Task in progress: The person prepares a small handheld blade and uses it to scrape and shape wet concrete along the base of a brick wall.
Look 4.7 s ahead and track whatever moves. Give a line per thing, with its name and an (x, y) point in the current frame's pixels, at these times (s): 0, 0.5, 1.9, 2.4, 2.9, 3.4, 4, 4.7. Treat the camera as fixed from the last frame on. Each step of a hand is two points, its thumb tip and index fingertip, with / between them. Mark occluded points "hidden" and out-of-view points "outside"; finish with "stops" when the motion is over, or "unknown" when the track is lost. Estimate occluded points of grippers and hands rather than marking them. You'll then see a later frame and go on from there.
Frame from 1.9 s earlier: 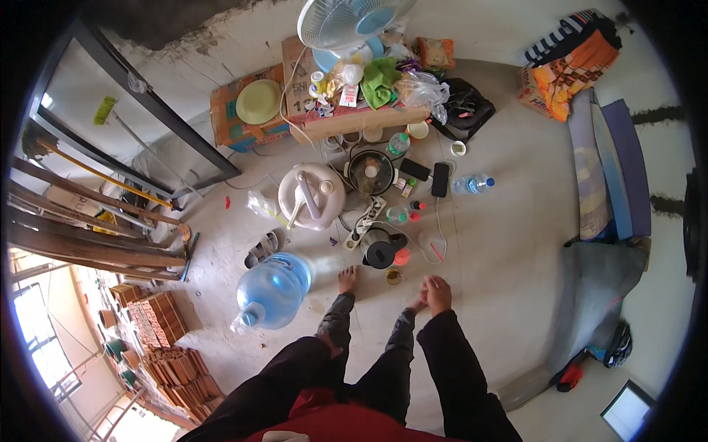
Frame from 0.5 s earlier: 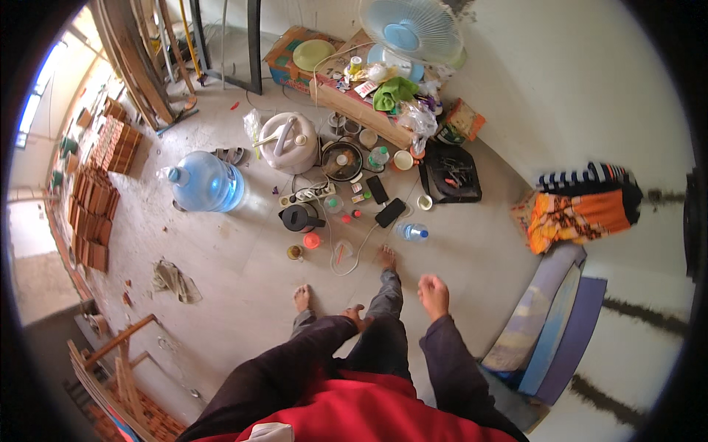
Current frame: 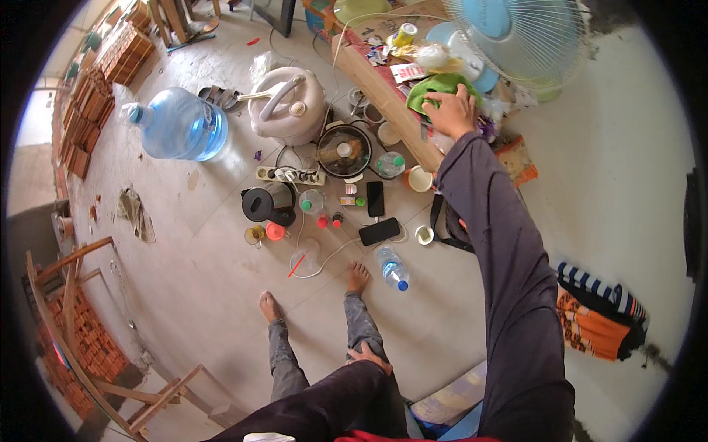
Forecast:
green cloth: (438, 91) (478, 91) (459, 80) stops
clear plastic bag of food: (466, 145) (466, 145) (488, 111) (485, 162) (460, 136) (425, 132) stops
left hand: (388, 366)/(362, 343) (402, 359)/(372, 340) unknown
right hand: (433, 104)/(437, 94) (496, 91)/(493, 86) (517, 109)/(513, 103) (512, 161)/(510, 152) (479, 129)/(484, 126) (430, 95)/(430, 82) (435, 68)/(436, 57) (452, 97)/(448, 81)

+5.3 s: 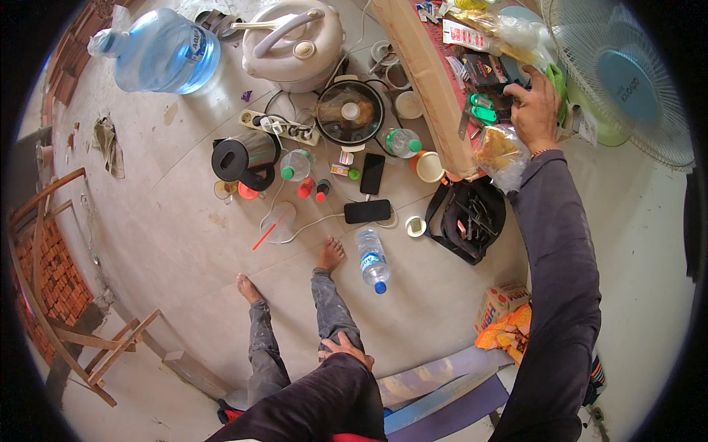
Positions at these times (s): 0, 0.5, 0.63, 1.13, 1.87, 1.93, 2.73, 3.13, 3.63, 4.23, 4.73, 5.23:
metal utility knife handle: hidden hidden hidden (490, 91) (368, 261) (363, 263) (297, 309) (288, 324) (202, 370) hidden hidden outside
long steel cutter blade: hidden hidden hidden hidden hidden hidden (462, 116) (460, 119) (279, 344) hidden hidden hidden
left hand: (366, 360)/(338, 333) (368, 360)/(338, 334) (367, 360)/(338, 335) (365, 360)/(338, 335) (365, 285)/(373, 281) (364, 266)/(380, 266) (292, 306)/(305, 313) (280, 319)/(293, 328) (212, 378)/(235, 378) unknown
right hand: (517, 100)/(512, 88) (506, 103)/(510, 97) (505, 101)/(509, 95) (506, 100)/(514, 100) (405, 276)/(414, 270) (381, 290)/(390, 284) (471, 126)/(452, 135) (460, 138)/(451, 142) (317, 388)/(318, 385) unknown

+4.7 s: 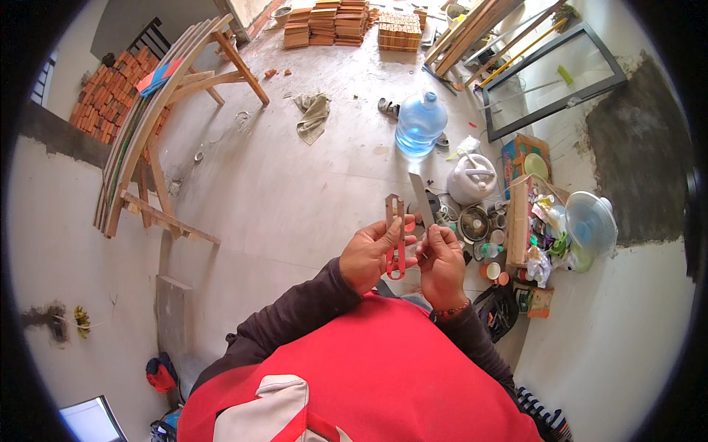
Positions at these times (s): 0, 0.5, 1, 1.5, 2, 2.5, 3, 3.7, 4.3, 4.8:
metal utility knife handle: (395, 235) (393, 234) (393, 226) (394, 235) (397, 233) (396, 230) (400, 235) (404, 249) (404, 254) (409, 257)
long steel cutter blade: (421, 202) (393, 207) (384, 206) (383, 211) (383, 206) (383, 203) (387, 207) (395, 220) (404, 229) (407, 227)
left hand: (399, 223)/(411, 222) (396, 221)/(409, 220) (391, 216)/(406, 213) (393, 225)/(404, 221) (398, 223)/(407, 218) (398, 223)/(407, 217) (401, 224)/(409, 218) (407, 233)/(416, 230) (409, 242)/(416, 237) (412, 243)/(423, 239)
right hand: (437, 227)/(432, 234) (416, 228)/(414, 235) (400, 251)/(406, 244) (409, 256)/(412, 247) (407, 255)/(410, 247) (406, 253)/(409, 244) (407, 254)/(412, 247) (409, 268)/(415, 260) (419, 273)/(418, 268) (414, 271)/(416, 271)

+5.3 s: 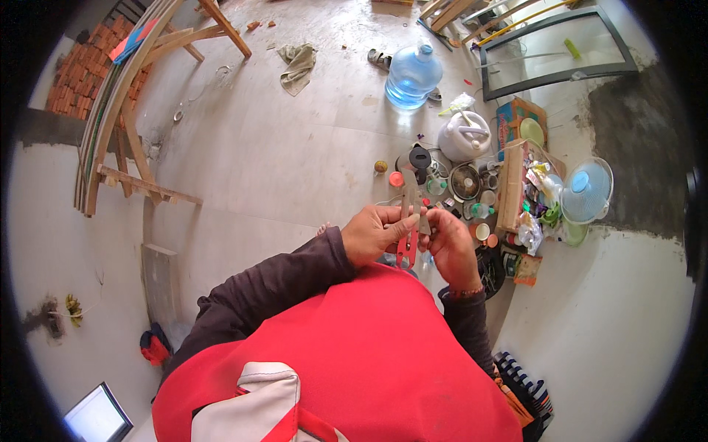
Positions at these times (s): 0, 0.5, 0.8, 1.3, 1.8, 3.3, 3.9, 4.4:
metal utility knife handle: (408, 232) (413, 237) (419, 243) stops
long steel cutter blade: (414, 196) (458, 183) (473, 179) (474, 185) (476, 188) (469, 203) (456, 197) (443, 194)
left hand: (414, 216)/(425, 220) (420, 234)/(431, 230) (426, 244)/(430, 250) (426, 249)/(431, 254) (425, 254)/(432, 254) (427, 255)/(429, 262) (424, 257)/(427, 260) (411, 223)/(423, 236)
right hand: (438, 218)/(427, 219) (458, 188)/(455, 193) (483, 173)/(481, 177) (487, 180)/(481, 187) (487, 184)/(486, 188) (470, 204)/(469, 216) (454, 200)/(456, 210) (441, 204)/(439, 211)

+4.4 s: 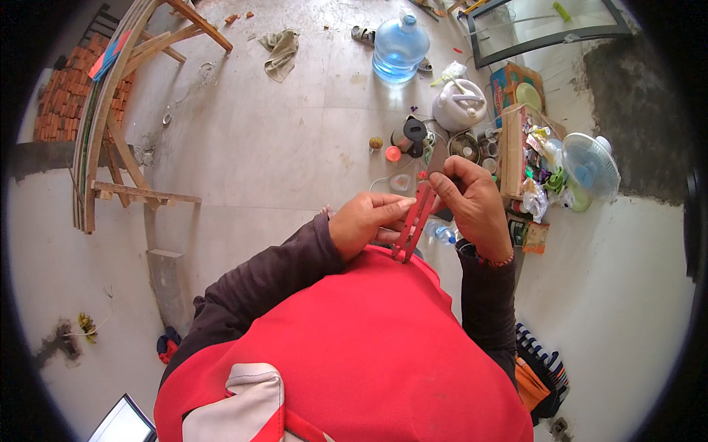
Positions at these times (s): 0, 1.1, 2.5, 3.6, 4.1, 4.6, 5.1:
long steel cutter blade: (436, 164) (426, 160) (422, 159) (432, 156) (429, 154) (429, 156) (443, 158)
left hand: (404, 197)/(420, 210) (414, 185)/(420, 180) (414, 187)/(402, 161) (394, 174)/(399, 159) (395, 173)/(399, 159) (394, 175)/(397, 157) (406, 188)/(396, 164)
right hand: (434, 175)/(434, 182) (425, 172)/(422, 179) (422, 173)/(421, 181) (432, 165)/(425, 175) (429, 164)/(423, 174) (428, 167)/(421, 175) (441, 168)/(437, 178)

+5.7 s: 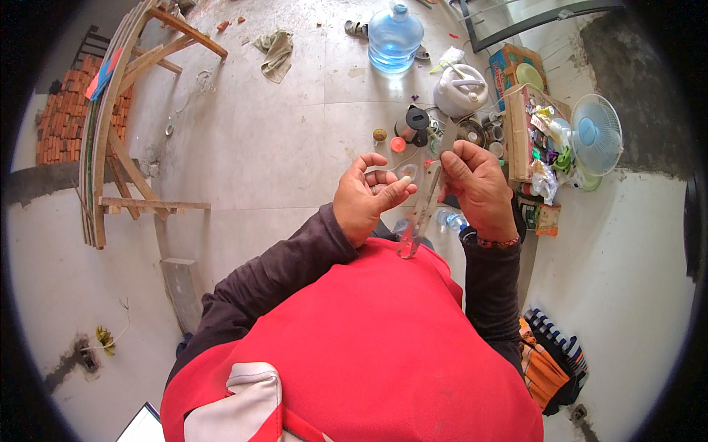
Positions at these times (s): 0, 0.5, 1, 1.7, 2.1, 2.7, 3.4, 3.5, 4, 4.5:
metal utility knife handle: (420, 211) (414, 211) (410, 208) (410, 208) (408, 211) (410, 213) (411, 207) stops
long steel cutter blade: (447, 144) (436, 140) (427, 136) (425, 138) (423, 140) stops
left hand: (402, 183)/(388, 162) (402, 180)/(403, 167) (405, 170)/(417, 167) (404, 173)/(420, 173) (403, 185)/(412, 175) (406, 182)/(412, 180) stops
right hand: (448, 152)/(441, 161) (436, 151)/(432, 163) (428, 148)/(424, 161) (425, 150)/(423, 162) (424, 152)/(422, 163) (425, 153)/(423, 162) (438, 199)/(444, 195) (436, 202)/(438, 192) (411, 200)/(417, 187) (409, 203)/(416, 186)

